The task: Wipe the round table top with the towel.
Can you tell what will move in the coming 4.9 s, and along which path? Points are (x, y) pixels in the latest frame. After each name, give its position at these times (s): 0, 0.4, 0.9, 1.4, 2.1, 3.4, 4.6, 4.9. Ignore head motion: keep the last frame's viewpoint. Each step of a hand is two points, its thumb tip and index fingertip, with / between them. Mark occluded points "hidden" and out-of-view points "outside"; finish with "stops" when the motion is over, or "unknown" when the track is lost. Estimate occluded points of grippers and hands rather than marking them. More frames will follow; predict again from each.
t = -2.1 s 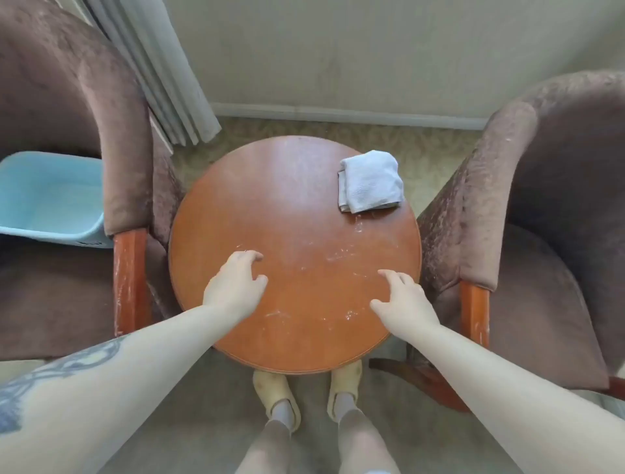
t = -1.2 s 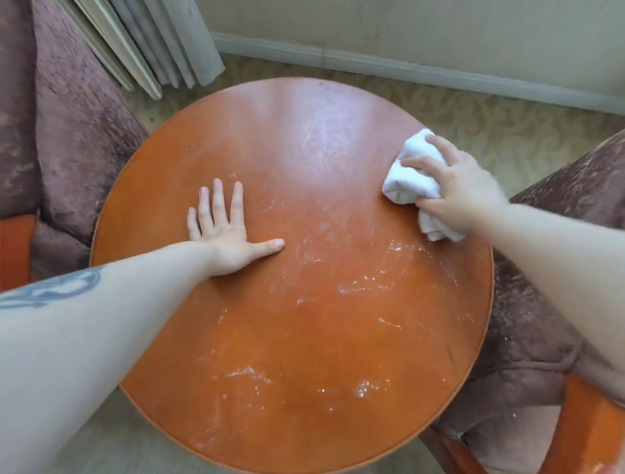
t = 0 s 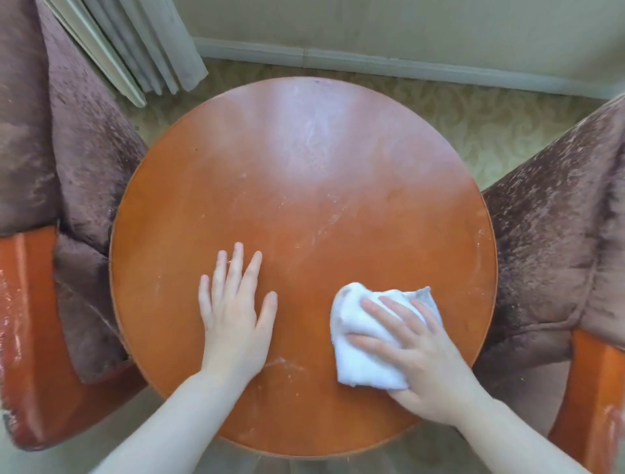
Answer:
white towel: (379, 332) (372, 368) (341, 423) (283, 423) (268, 378) (269, 334) (137, 261) (247, 168)
left hand: (271, 285)/(258, 246) (276, 321)/(256, 275) (222, 362)/(171, 339) (204, 398)/(149, 376) (151, 399)/(143, 353) (130, 321)/(110, 312) (157, 327)/(125, 307) (162, 322)/(125, 304)
right hand: (383, 370)/(349, 335) (359, 396)/(347, 348) (341, 433)/(304, 398) (307, 420)/(268, 390) (237, 343)/(282, 303) (292, 333)/(300, 282) (185, 300)/(152, 270) (233, 196)/(237, 149)

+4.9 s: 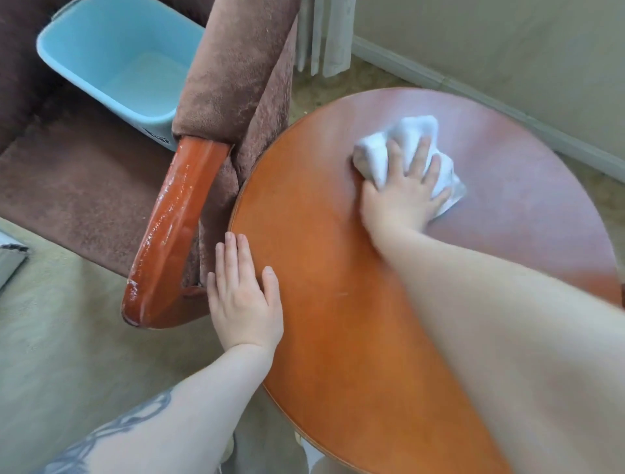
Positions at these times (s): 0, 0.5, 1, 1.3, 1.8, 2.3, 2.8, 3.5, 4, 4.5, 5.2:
white towel: (408, 164) (442, 244) (491, 283) (596, 346) (596, 309) (560, 231) (525, 199) (502, 182) (387, 165) (331, 162) (410, 171)
left hand: (264, 268)/(239, 238) (300, 240)/(287, 212) (384, 258)/(383, 225) (390, 263)/(386, 228) (388, 261)/(385, 228) (382, 261)/(380, 229) (383, 261)/(381, 229) (386, 263)/(376, 233) (382, 264)/(376, 236) (380, 264)/(373, 240) (380, 262)/(373, 240)
right hand: (367, 184)/(390, 144) (387, 262)/(423, 222) (428, 290)/(468, 256) (547, 355)/(592, 334) (539, 296)/(600, 284) (501, 241)/(546, 214) (474, 218)/(513, 184) (481, 230)/(488, 186) (386, 202)/(370, 158) (339, 200)/(313, 167) (425, 206)/(399, 163)

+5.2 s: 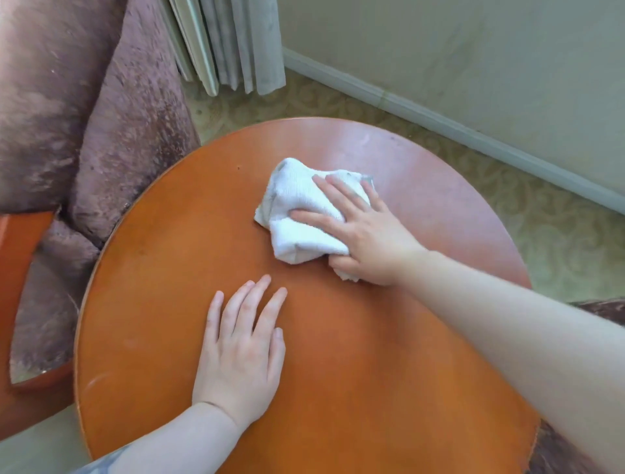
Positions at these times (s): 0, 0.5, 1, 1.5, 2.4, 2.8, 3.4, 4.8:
white towel: (311, 213) (426, 311) (459, 351) (382, 374) outside (142, 402) (204, 345) (207, 199)
left hand: (275, 327)/(275, 295) (275, 328)/(273, 292) (277, 328)/(272, 290) (274, 327)/(280, 289) (123, 396)/(130, 331) (59, 364)/(79, 295) (87, 305)/(95, 263) (185, 269)/(186, 253)
right hand: (331, 252)/(296, 206) (407, 373)/(416, 308) (459, 391)/(453, 343) (394, 422)/(371, 374) outside (123, 462)/(102, 407) (224, 394)/(188, 356) (230, 251)/(210, 225)

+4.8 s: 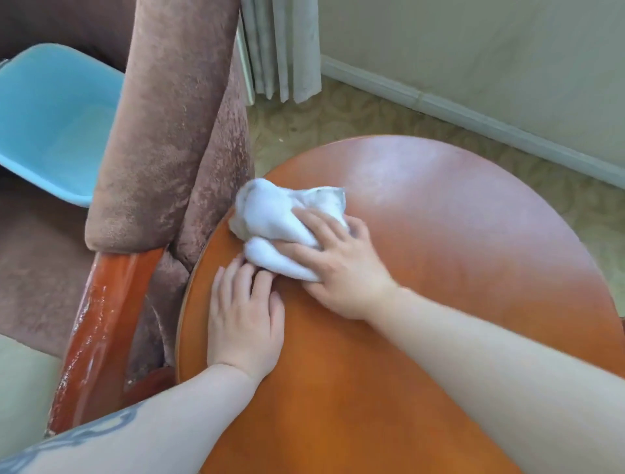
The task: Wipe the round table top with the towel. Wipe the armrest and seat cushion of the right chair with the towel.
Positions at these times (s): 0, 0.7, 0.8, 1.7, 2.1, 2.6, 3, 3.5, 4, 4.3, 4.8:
white towel: (285, 225) (513, 171) (475, 164) (470, 311) (455, 427) outside outside outside outside outside outside
left hand: (269, 293)/(264, 276) (272, 288)/(263, 264) (272, 288)/(263, 263) (275, 287)/(247, 251) (294, 319)/(292, 276) (320, 344)/(337, 300) (369, 383)/(378, 341) outside outside outside outside
right hand: (309, 275)/(287, 249) (480, 179)/(503, 155) (435, 179)/(455, 149) (419, 339)/(451, 302) (429, 466)/(442, 421) outside outside outside outside outside outside

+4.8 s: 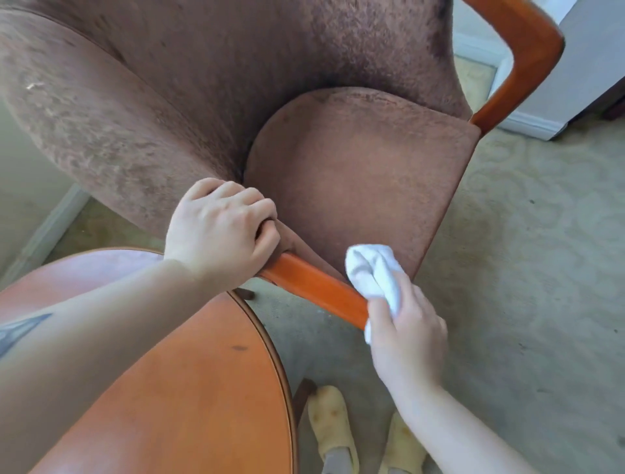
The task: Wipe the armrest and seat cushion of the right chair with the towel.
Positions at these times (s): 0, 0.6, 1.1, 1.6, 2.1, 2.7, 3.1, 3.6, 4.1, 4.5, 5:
white towel: (375, 279) (403, 293) (426, 314) (427, 343) (427, 362) (430, 306) (415, 302) (398, 360) (467, 322) (352, 279) (428, 214)
left hand: (265, 210)/(261, 220) (272, 206)/(261, 228) (274, 207)/(261, 221) (279, 205)/(266, 220) (273, 205)/(264, 222) (274, 206)/(264, 228) (272, 205)/(264, 222) (273, 204)/(263, 219) (274, 205)/(266, 224) (275, 208)/(266, 220) (320, 230)/(306, 259)
right hand: (383, 297)/(377, 275) (408, 304)/(410, 312) (429, 326)/(420, 325) (428, 343)/(413, 332) (430, 358)/(432, 340) (418, 337)/(422, 313) (431, 320)/(422, 303) (411, 346)/(400, 330) (430, 301)/(431, 275) (374, 336)/(348, 301) (431, 218)/(427, 207)

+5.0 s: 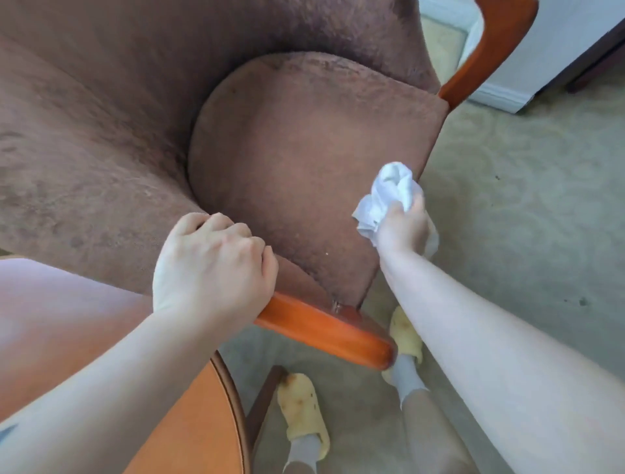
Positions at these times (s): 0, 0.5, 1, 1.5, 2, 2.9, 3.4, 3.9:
white towel: (393, 203) (404, 196) (345, 251) (308, 235) (379, 124) (397, 102) outside outside
left hand: (262, 237)/(251, 267) (277, 231)/(263, 255) (290, 222)/(275, 248) (300, 225)/(292, 235) (334, 205)/(304, 190) (331, 159)/(306, 148) outside outside
right hand: (396, 208)/(392, 195) (432, 199)/(413, 194) (407, 240)/(397, 251) (353, 261)/(326, 267) (371, 180)/(355, 153) (444, 125)/(411, 101) outside outside

